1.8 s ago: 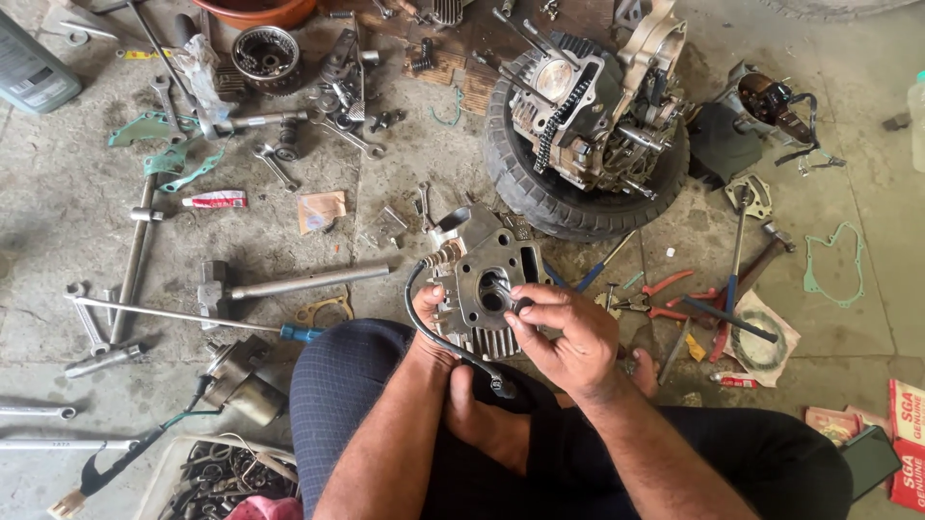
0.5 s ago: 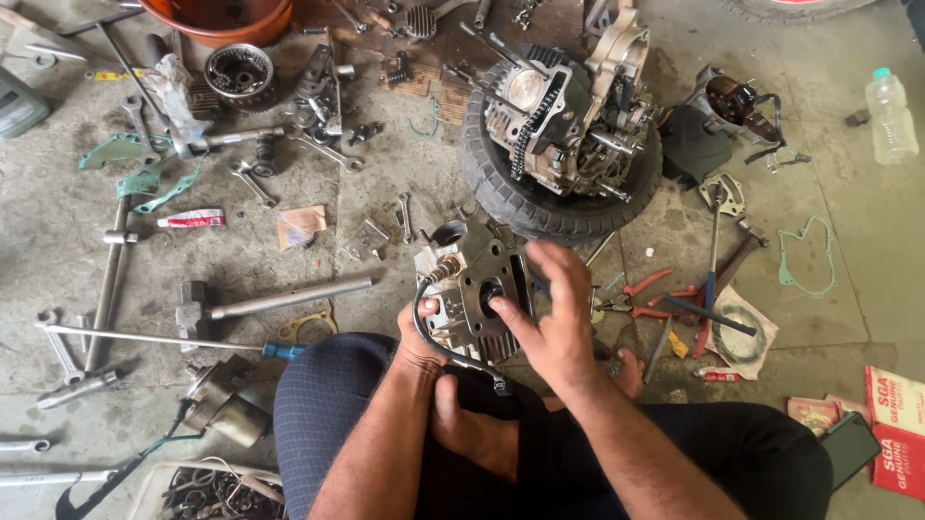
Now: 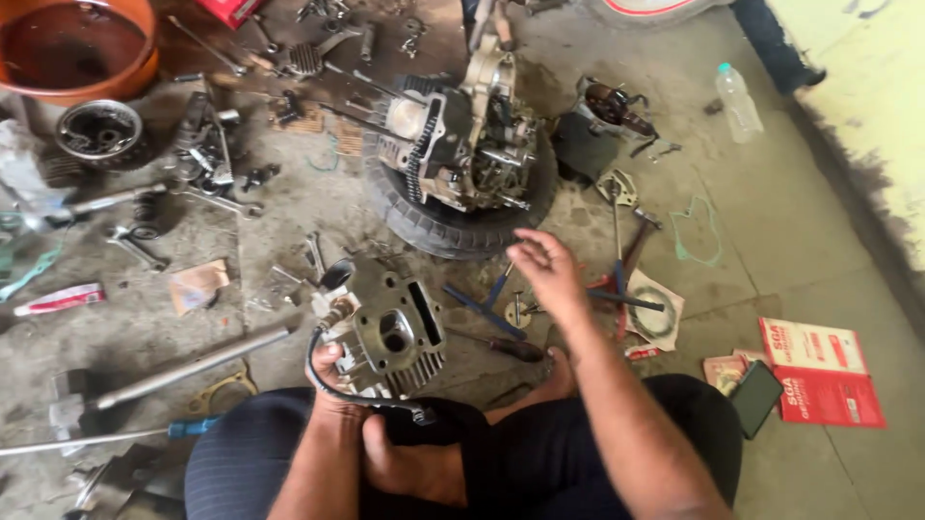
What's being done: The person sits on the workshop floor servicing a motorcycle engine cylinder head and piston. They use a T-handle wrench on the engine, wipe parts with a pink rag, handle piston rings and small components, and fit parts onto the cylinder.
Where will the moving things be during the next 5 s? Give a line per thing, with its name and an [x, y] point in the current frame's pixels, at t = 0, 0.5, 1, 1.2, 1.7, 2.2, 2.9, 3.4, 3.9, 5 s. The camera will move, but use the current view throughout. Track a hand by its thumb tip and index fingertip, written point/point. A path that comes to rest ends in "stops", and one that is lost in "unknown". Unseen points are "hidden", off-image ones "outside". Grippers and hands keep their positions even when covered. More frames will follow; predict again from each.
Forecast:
metal cylinder head: [379, 331] [403, 347] [422, 356] [430, 368] [429, 355] [424, 356] [425, 337] [422, 321] [437, 349] [324, 331]
steel engine valve: [390, 322] [404, 342] [431, 355] hidden hidden hidden hidden hidden hidden hidden
steel engine valve: hidden hidden [505, 327] [459, 384] [449, 368] [440, 374] hidden hidden hidden hidden
left hand: [347, 345]/[379, 304] [355, 363]/[382, 311] [384, 355]/[406, 331] [378, 374]/[408, 349] [377, 388]/[409, 365] [373, 371]/[407, 352] [385, 360]/[413, 331] [386, 366]/[396, 322] [439, 414]/[385, 330] [328, 356]/[352, 320]
right hand: [508, 262]/[514, 240] [526, 305]/[533, 295] [525, 320]/[533, 304] [477, 383]/[487, 368] [459, 376]/[468, 365] [444, 386]/[452, 375] [449, 376]/[448, 352] [472, 396]/[477, 311] [459, 436]/[454, 343] [436, 410]/[431, 309]

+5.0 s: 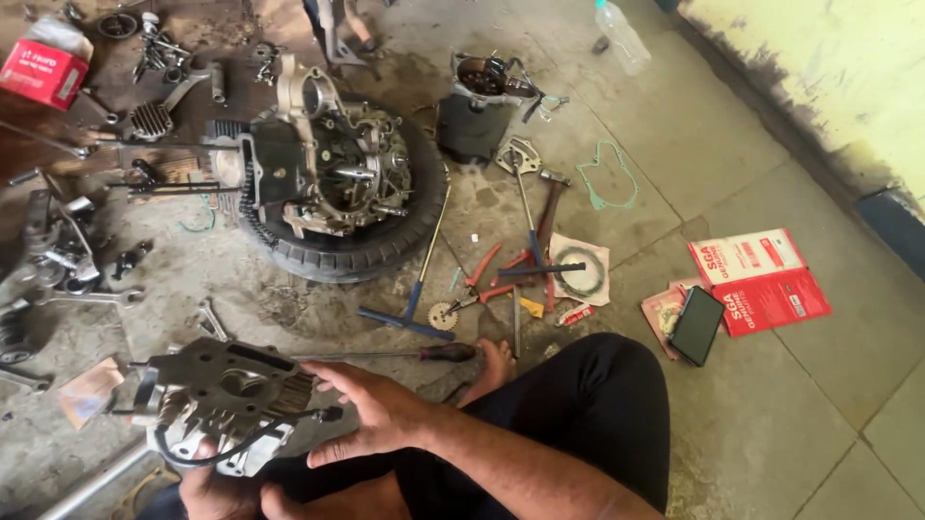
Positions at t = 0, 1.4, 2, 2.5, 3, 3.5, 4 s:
metal cylinder head: [224, 404] [206, 442] outside outside outside outside outside
left hand: [207, 440]/[239, 389] [169, 484]/[199, 429] outside outside outside outside outside
right hand: [317, 469]/[303, 361] [426, 359]/[423, 327] [422, 367]/[416, 335] [422, 381]/[416, 347] [425, 384]/[417, 352] [417, 385]/[407, 351] [392, 459]/[357, 442]

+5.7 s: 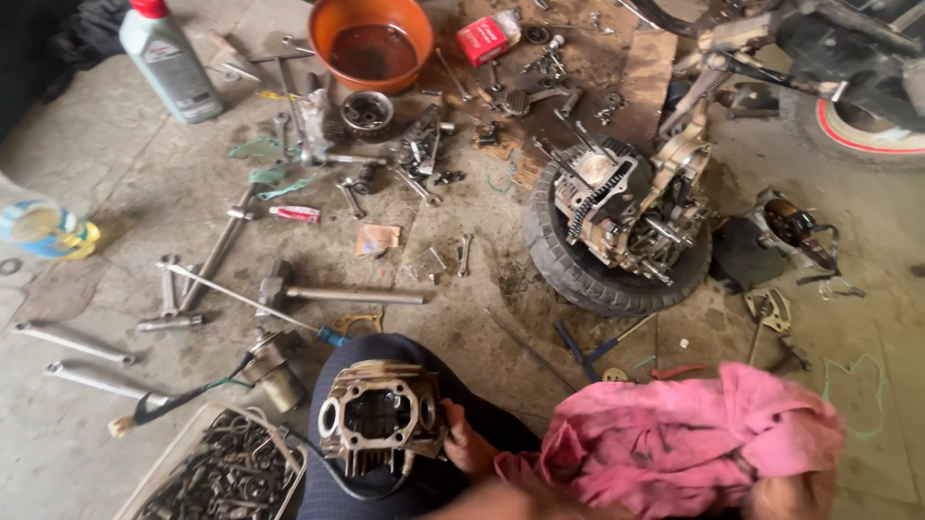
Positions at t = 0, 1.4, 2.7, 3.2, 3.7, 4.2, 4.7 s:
metal cylinder head: [380, 416] hidden hidden hidden [381, 395] [359, 407] [359, 407]
pink rag: [679, 441] [478, 342] [478, 342] [478, 342] [478, 342] [478, 342] [644, 390]
small dark metal ring: hidden [442, 187] [438, 204] [449, 225] [531, 346] [553, 392] [517, 383]
right hand: [706, 499]/[722, 490] [445, 192]/[446, 183] [446, 207]/[444, 199] [448, 229]/[452, 227] [521, 350]/[520, 345] [564, 391]/[565, 386] [547, 391]/[550, 386]

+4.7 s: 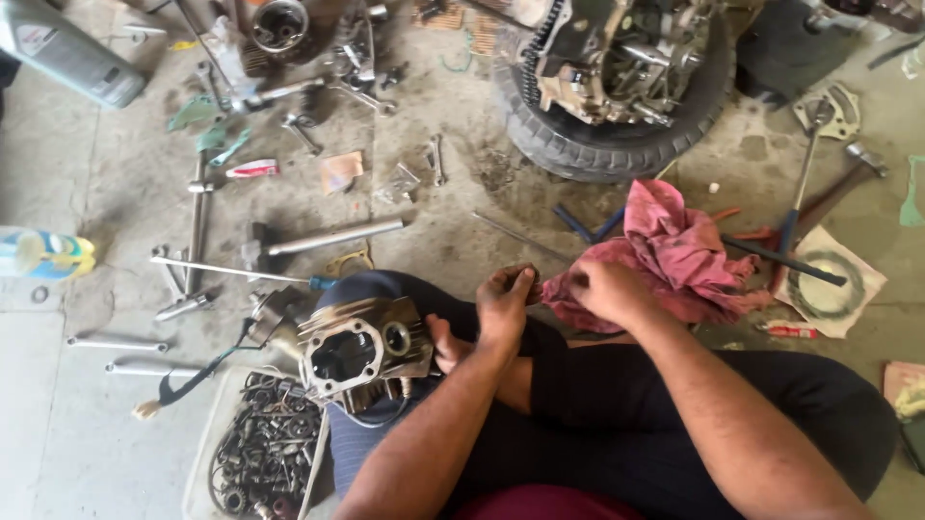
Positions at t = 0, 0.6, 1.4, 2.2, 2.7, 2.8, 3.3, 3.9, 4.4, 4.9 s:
small dark metal ring: [526, 282] [544, 276] [547, 281] [545, 286] [542, 287] [540, 278] [540, 274] stops
left hand: [528, 272]/[531, 269] [536, 282]/[541, 262] [549, 298]/[530, 262] [546, 296]/[539, 266] [544, 289]/[529, 265] [546, 286]/[531, 261] [543, 281]/[542, 263] stops
right hand: [557, 283]/[561, 275] [584, 261]/[577, 262] [557, 276]/[567, 275] [549, 279]/[560, 286] [551, 284]/[548, 281] [551, 281]/[555, 279] [554, 271]/[552, 268] [559, 287]/[562, 278] [561, 274]/[551, 268] [550, 278]/[549, 271]

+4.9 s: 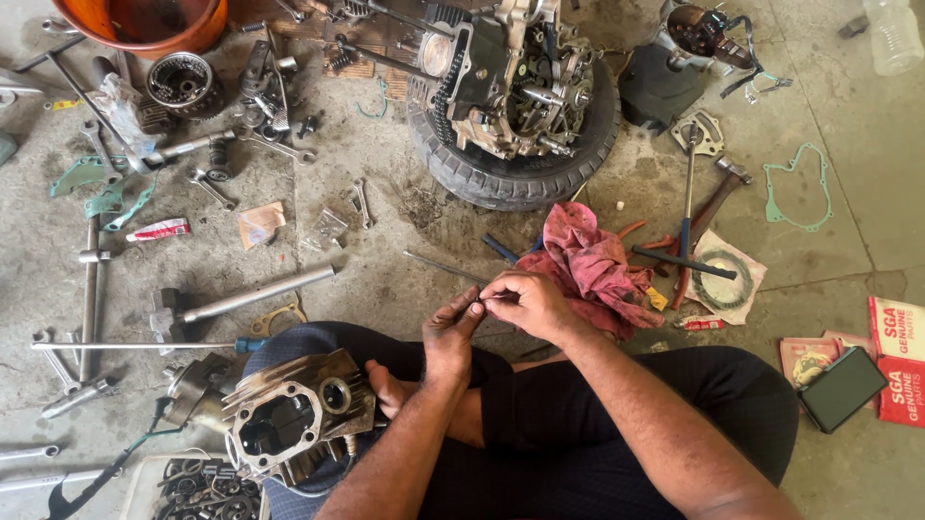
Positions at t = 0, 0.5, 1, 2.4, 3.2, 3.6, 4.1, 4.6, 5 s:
small dark metal ring: [477, 298] [479, 298] [475, 298] [476, 300] [477, 304] [451, 301] [486, 309] [483, 302] [484, 301]
left hand: [478, 306]/[475, 290] [482, 310]/[477, 297] [474, 305]/[473, 292] [479, 309]/[472, 295] [476, 305]/[480, 304] [456, 301]/[461, 300] [491, 308]/[489, 299] [486, 302]/[484, 301] [485, 303]/[484, 301]
right hand: [486, 304]/[484, 297] [488, 303]/[488, 294] [485, 305]/[482, 295] [492, 308]/[485, 303] [492, 313]/[486, 294] [501, 309]/[498, 290] [504, 315]/[497, 298] [500, 305]/[500, 299] [498, 318]/[489, 289]

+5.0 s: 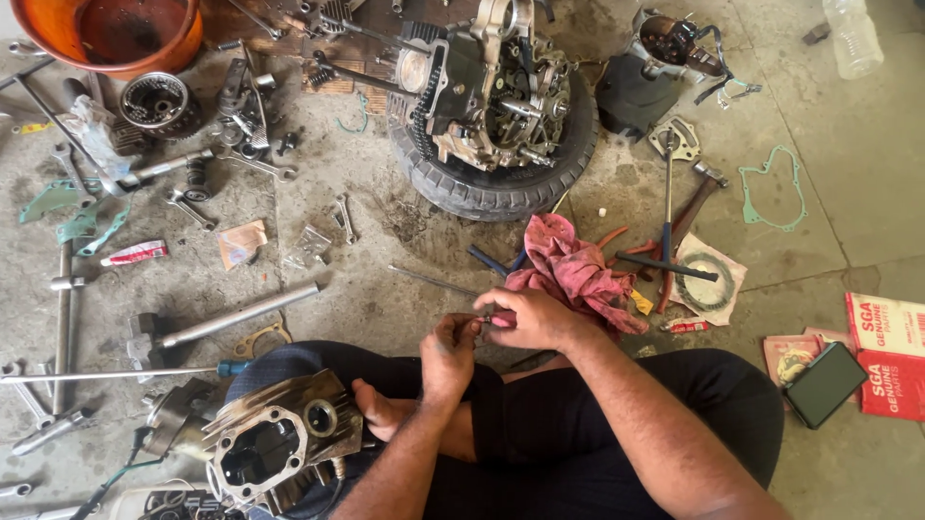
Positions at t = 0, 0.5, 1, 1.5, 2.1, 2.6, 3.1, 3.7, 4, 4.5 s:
pink rag: [569, 273] [569, 276] [568, 278] [564, 280] [566, 275] [565, 276] [557, 284] [570, 268] [579, 277] [598, 265]
small dark metal ring: [476, 319] [472, 322] [464, 321] [475, 322] [488, 323] [488, 322] [469, 317] [493, 337] [491, 333] [487, 327]
left hand: [476, 321]/[476, 319] [474, 323]/[474, 322] [470, 322]/[471, 319] [461, 321]/[454, 305] [497, 332]/[489, 318] [495, 330]/[486, 318] [481, 329]/[474, 316] [488, 346]/[490, 327] [483, 336]/[484, 316] [483, 335]/[485, 323]
right hand: [490, 336]/[480, 307] [491, 321]/[496, 318] [501, 325]/[502, 312] [502, 326]/[496, 309] [498, 330]/[499, 321] [501, 323]/[501, 315] [560, 272]/[566, 266] [555, 277]/[551, 272] [500, 342]/[483, 325] [637, 233]/[633, 213]

